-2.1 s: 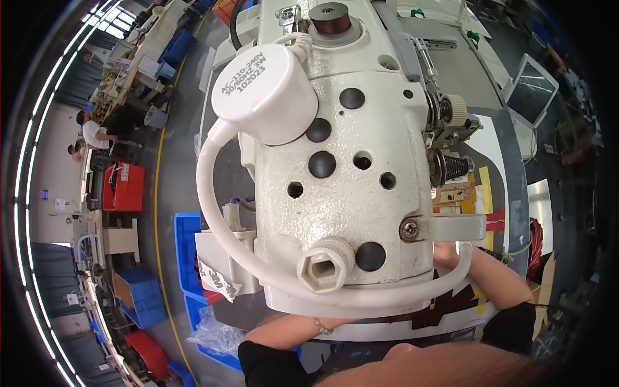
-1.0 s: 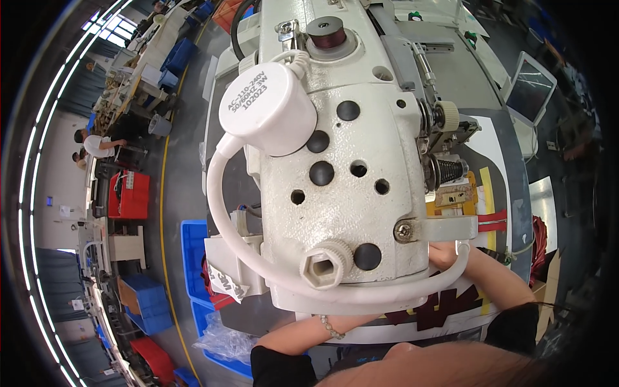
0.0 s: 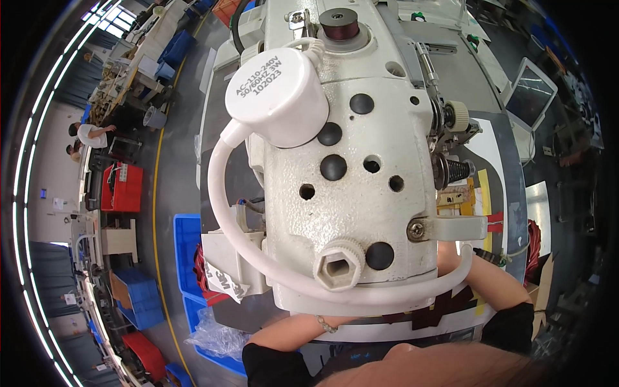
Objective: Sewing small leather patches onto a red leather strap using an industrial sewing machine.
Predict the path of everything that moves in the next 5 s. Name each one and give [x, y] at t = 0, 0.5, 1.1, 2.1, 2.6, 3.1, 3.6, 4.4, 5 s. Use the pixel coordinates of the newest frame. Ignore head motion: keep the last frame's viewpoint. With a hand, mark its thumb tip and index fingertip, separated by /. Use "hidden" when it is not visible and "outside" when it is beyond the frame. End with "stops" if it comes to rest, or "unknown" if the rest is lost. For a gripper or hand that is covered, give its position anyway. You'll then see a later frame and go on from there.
red zipper strap: [494, 223] [497, 222] [496, 222] [495, 221] [495, 218] [474, 222] [472, 222] [467, 222] [458, 223]
left hand: [390, 293]/[391, 274] [358, 274]/[382, 261] [386, 297]/[390, 262] [392, 293]/[397, 269] [379, 283]/[382, 259] [361, 271]/[363, 254] [357, 262]/[367, 246] [364, 258]/[367, 244] [361, 258]/[369, 240]
right hand: [407, 259]/[399, 247] [417, 249]/[410, 241] [418, 250]/[410, 241] [416, 255]/[409, 247] [408, 260]/[398, 245] [406, 258]/[398, 245] [407, 256]/[398, 248] [405, 252]/[396, 245] [389, 257]/[385, 241]

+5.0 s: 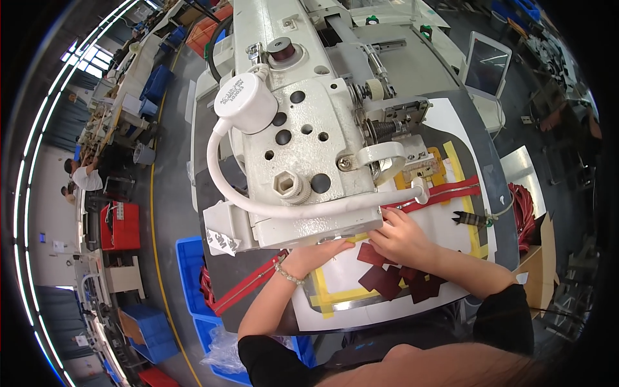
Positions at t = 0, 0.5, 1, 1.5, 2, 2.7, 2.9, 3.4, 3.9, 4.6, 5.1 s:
left hand: [352, 246]/[355, 227] [352, 249]/[355, 226] [352, 247]/[354, 227] [352, 248]/[344, 224] [352, 245]/[353, 223] [353, 243]/[352, 225] [352, 243]/[351, 225] [351, 243]/[352, 224] [347, 242]/[348, 222] [333, 237]/[331, 220] [334, 236]/[331, 219]
right hand: [376, 238]/[369, 224] [376, 240]/[370, 226] [374, 239]/[367, 222] [374, 237]/[368, 219] [375, 238]/[368, 219] [376, 239]/[367, 219] [376, 238]/[368, 219] [375, 239]/[368, 222] [383, 240]/[379, 231] stops

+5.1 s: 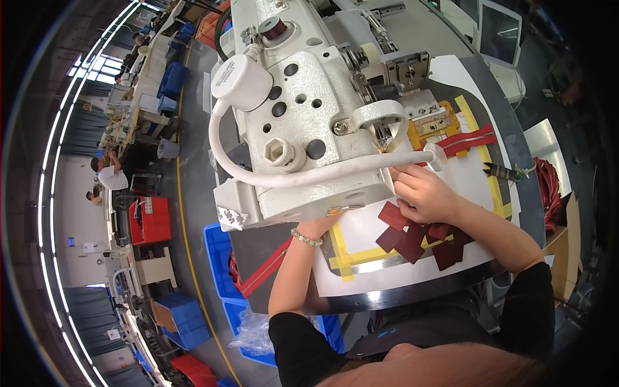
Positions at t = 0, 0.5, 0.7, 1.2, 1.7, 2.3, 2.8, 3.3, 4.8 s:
red zipper strap: [447, 146] [438, 156] [441, 152] [451, 151] [455, 152] [453, 149] [441, 156] [478, 163] [412, 226]
left hand: [356, 202]/[351, 185] [374, 211]/[354, 189] [377, 206]/[356, 185] [382, 203]/[357, 182] [377, 204]/[354, 196] [377, 207]/[358, 205] [376, 208]/[357, 205] [378, 208]/[357, 203] [362, 217]/[362, 223]
right hand: [403, 201]/[401, 191] [403, 199]/[403, 193] [403, 198]/[403, 191] [388, 151]/[390, 129] [403, 175]/[408, 154] [397, 179]/[397, 173] [380, 183]/[385, 176] [418, 181]/[425, 180] [377, 214]/[388, 224]

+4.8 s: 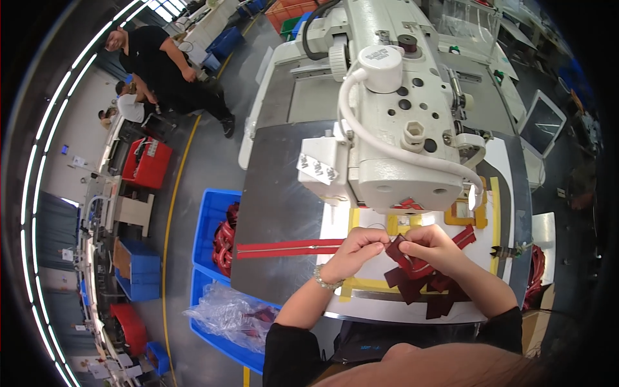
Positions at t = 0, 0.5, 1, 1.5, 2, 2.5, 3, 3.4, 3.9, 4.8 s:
red zipper strap: [426, 268] [423, 274] [420, 275] [421, 277] [421, 270] [421, 269] [418, 269] [420, 268] [419, 268] [436, 243]
left hand: [386, 245]/[383, 250] [394, 242]/[385, 249] [389, 234]/[389, 237] [379, 234]/[375, 237] [381, 242]/[386, 230] [390, 243]/[384, 235] [383, 237]/[385, 230] [383, 240]/[384, 239] [384, 242]/[385, 241] [390, 251]/[378, 240]
right hand: [402, 247]/[404, 259] [402, 260]/[417, 262] [403, 261]/[412, 266] [404, 258]/[415, 264] [403, 250]/[414, 259] [402, 243]/[409, 254] [401, 243]/[410, 255] unknown

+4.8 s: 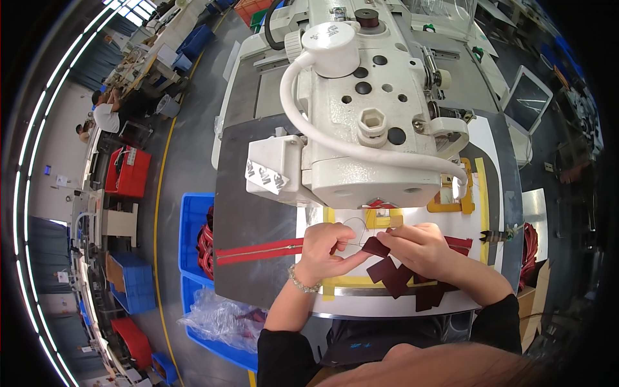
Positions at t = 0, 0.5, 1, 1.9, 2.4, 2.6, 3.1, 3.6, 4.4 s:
red zipper strap: [418, 235] [408, 223] [407, 221] [393, 258] [392, 258] [394, 256] [398, 253] [399, 293] [264, 231]
left hand: [369, 247]/[353, 237] [371, 247]/[367, 236] [366, 248]/[362, 247] [355, 221]/[346, 231] [352, 220]/[341, 235] [358, 223]/[341, 237] [353, 220]/[346, 233] [348, 216]/[339, 239] [277, 237]/[250, 194]
right hand: [391, 251]/[382, 236] [393, 248]/[386, 235] [391, 248]/[388, 241] [378, 247]/[384, 239] [378, 241]/[387, 241] [376, 239]/[384, 236] [412, 262]/[400, 241] [427, 313]/[395, 308] [439, 257]/[428, 237]

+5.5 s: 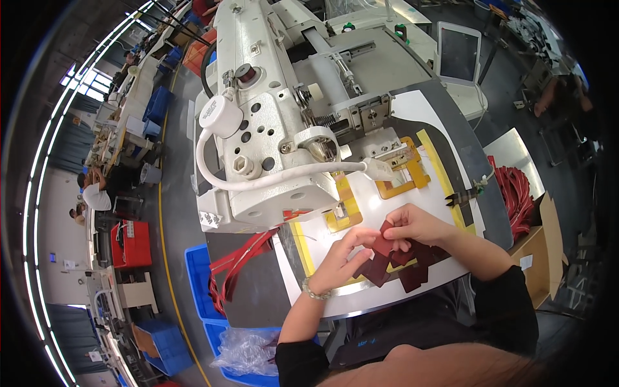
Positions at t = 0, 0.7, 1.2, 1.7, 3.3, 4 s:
small red leather patch: [384, 239] [372, 231] [374, 234] [374, 237] [366, 245] [345, 211]
left hand: [377, 252]/[375, 233] [367, 238]/[364, 235] [367, 234]/[363, 236] [369, 236]/[363, 236] [365, 244]/[357, 248] [334, 231]/[333, 219]
right hand: [384, 236]/[385, 238] [382, 240]/[379, 235] [379, 245]/[380, 239] [379, 242]/[382, 243] [373, 246]/[379, 247] [346, 206]/[353, 210]

